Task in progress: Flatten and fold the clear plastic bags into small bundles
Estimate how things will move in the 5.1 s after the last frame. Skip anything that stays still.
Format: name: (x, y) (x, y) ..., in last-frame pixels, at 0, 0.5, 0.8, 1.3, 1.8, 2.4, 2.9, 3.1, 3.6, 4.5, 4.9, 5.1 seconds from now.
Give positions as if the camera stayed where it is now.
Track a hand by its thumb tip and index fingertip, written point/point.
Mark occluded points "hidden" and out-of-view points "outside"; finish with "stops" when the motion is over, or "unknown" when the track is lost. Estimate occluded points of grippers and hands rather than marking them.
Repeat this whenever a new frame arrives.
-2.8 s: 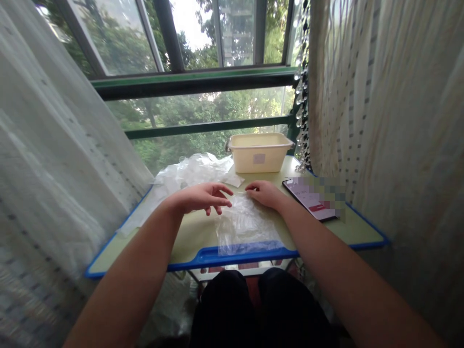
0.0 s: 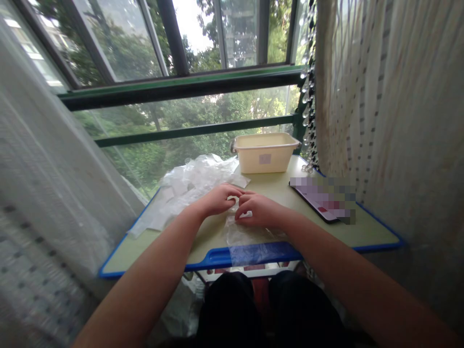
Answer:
clear plastic bag: (254, 236) (256, 232) (259, 231) (260, 233) (261, 219) (262, 221) (275, 221) (277, 221) (281, 220) (290, 222) (283, 226) (278, 225)
left hand: (233, 201)/(246, 202) (234, 205)/(245, 209) (239, 211)/(245, 211) (243, 212)/(247, 209) (242, 216)/(243, 213) (242, 209)/(242, 208) (255, 216)/(257, 212) (249, 215)/(259, 213) (270, 237)/(262, 224) (281, 233)/(288, 217) (283, 227)/(283, 209) (277, 220)/(277, 205)
right hand: (239, 221)/(233, 221) (244, 214)/(240, 215) (249, 212)/(244, 212) (255, 212)/(244, 214) (237, 269)/(233, 248) (263, 252)/(259, 257) (303, 248)/(300, 246) (309, 242)/(306, 240) (314, 235)/(310, 233) (314, 236)/(318, 218) (298, 243)/(294, 222) (293, 239)/(286, 223)

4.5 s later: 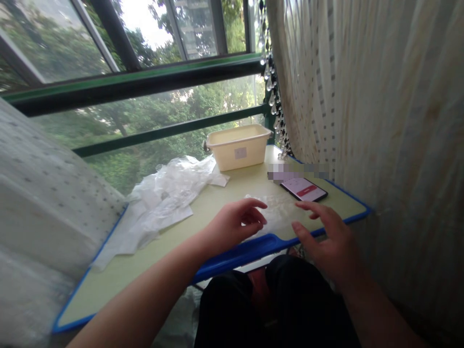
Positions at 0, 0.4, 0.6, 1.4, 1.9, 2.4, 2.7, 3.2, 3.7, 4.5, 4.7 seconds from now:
clear plastic bag: (271, 215) (265, 220) (261, 219) (257, 217) (256, 227) (254, 234) (255, 230) (253, 224) stops
left hand: (264, 228)/(269, 210) (265, 221)/(263, 202) (258, 215)/(258, 198) (250, 232)/(254, 230) (253, 222)/(255, 220) (249, 227)/(246, 226) (250, 220)/(252, 224) (248, 215)/(249, 211) (229, 227)/(225, 225) (235, 226)/(237, 204) (234, 220)/(234, 200)
right hand: (296, 223)/(297, 204) (282, 234)/(275, 214) (276, 231)/(268, 216) (272, 226)/(271, 231) (282, 215)/(273, 214) (280, 215)/(275, 217) (279, 212)/(277, 216) (277, 211)/(274, 209) stops

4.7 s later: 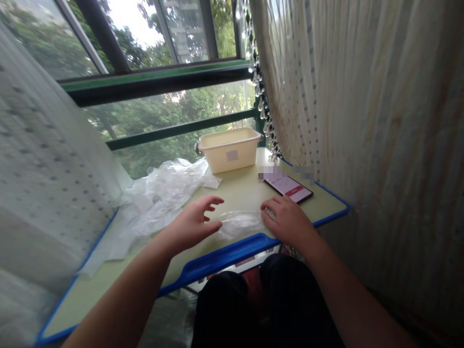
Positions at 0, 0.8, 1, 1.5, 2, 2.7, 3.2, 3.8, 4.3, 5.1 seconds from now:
left hand: (225, 221)/(226, 202) (248, 249)/(245, 216) (241, 256)/(239, 221) (245, 233)/(220, 201) (237, 234)/(227, 220) (232, 222)/(233, 218) (226, 216)/(229, 217) (226, 226)/(234, 220) (227, 226)/(230, 221) (223, 220)/(225, 219)
right hand: (264, 211)/(262, 210) (244, 237)/(241, 211) (251, 225)/(246, 206) (251, 226)/(245, 207) (251, 229)/(246, 206) (250, 230)/(246, 204) (243, 196)/(236, 197) (233, 218)/(229, 214) (232, 213)/(231, 218) (230, 210)/(229, 211)

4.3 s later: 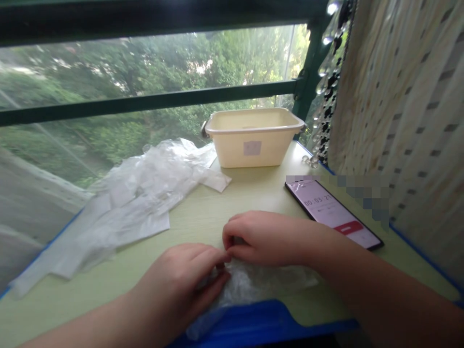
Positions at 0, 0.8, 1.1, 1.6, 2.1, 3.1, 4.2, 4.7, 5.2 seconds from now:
clear plastic bag: (250, 282) (242, 270) (243, 275) (237, 276) (235, 270) (238, 280) (208, 287) (190, 344) outside
left hand: (223, 273)/(230, 266) (218, 264)/(223, 260) (218, 263)/(224, 258) (218, 258)/(222, 257) (222, 258)/(226, 255) outside/(243, 250) outside/(179, 285) outside outside
right hand: (236, 253)/(232, 256) (233, 245)/(232, 242) (236, 254)/(228, 256) (233, 267)/(231, 262) (234, 247)/(231, 249) (241, 288)/(234, 236) (246, 273)/(233, 235) outside/(211, 311) (238, 316)/(215, 300)

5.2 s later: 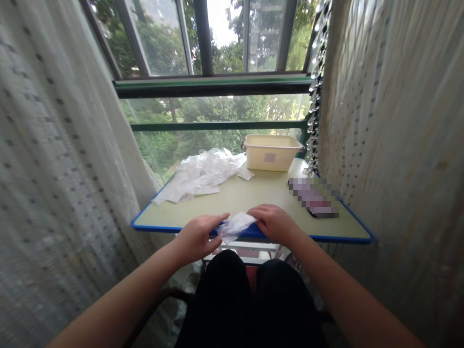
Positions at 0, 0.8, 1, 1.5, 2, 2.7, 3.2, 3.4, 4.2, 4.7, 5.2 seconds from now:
clear plastic bag: (238, 225) (252, 215) (251, 214) (245, 217) (242, 214) (248, 218) (244, 218) (242, 218) (236, 218) (236, 215) (232, 217)
left hand: (221, 236)/(230, 218) (239, 221)/(245, 210) (236, 217)/(242, 206) (243, 229)/(239, 204) (228, 221)/(234, 207) (238, 224)/(238, 225) (238, 225)/(243, 220) (234, 236)/(243, 217) (229, 228)/(235, 212) (222, 211)/(227, 213) (212, 218)/(220, 213)
right hand: (256, 221)/(246, 216) (261, 217)/(253, 210) (261, 217)/(254, 209) (259, 219)/(251, 209) (260, 217)/(247, 208) (263, 221)/(249, 210) (247, 224)/(242, 210) (247, 226)/(242, 209) (246, 226)/(240, 211) (246, 223)/(240, 209) (246, 222)/(237, 214)

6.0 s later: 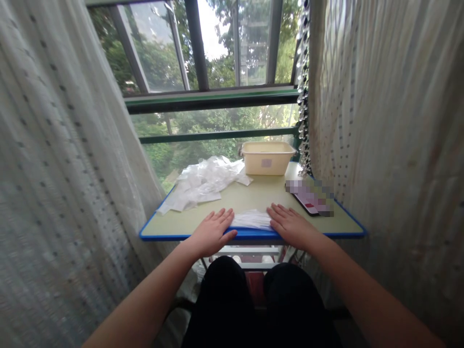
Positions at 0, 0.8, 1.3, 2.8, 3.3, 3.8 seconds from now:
clear plastic bag: (251, 219) (251, 220) (253, 217) (238, 199) (252, 198) (254, 200)
left hand: (236, 232)/(236, 215) (226, 224)/(230, 216) (223, 213)/(224, 211) (228, 167)/(230, 163) (242, 180)/(238, 179) (239, 178)/(241, 178)
right hand: (272, 222)/(267, 210) (278, 219)/(274, 212) (284, 213)/(286, 212) (241, 191)/(235, 184) (256, 183)/(258, 181) (250, 198)/(244, 187)

